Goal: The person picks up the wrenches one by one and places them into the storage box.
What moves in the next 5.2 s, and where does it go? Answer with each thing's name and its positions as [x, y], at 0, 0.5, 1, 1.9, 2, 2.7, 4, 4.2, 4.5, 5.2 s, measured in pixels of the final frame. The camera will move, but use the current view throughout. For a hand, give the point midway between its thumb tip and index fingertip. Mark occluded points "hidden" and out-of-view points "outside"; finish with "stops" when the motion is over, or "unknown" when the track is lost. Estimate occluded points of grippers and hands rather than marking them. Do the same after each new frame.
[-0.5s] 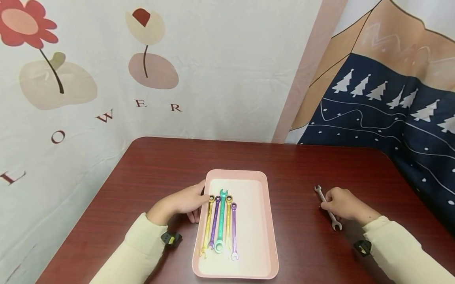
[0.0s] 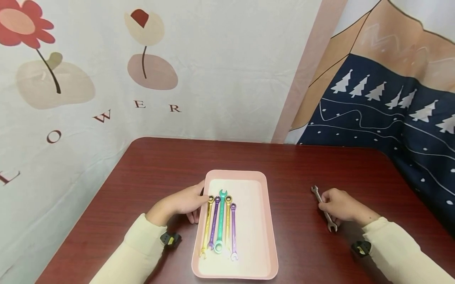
silver double open-end wrench: [323, 207] [311, 206] [303, 207] [291, 209] [289, 210] [278, 213] [266, 217] [261, 218] [257, 218] [247, 223]
right hand: [317, 209] [302, 208] [293, 203] [281, 205] [280, 206] [270, 211] [257, 215] [253, 216] [248, 216] [240, 222]

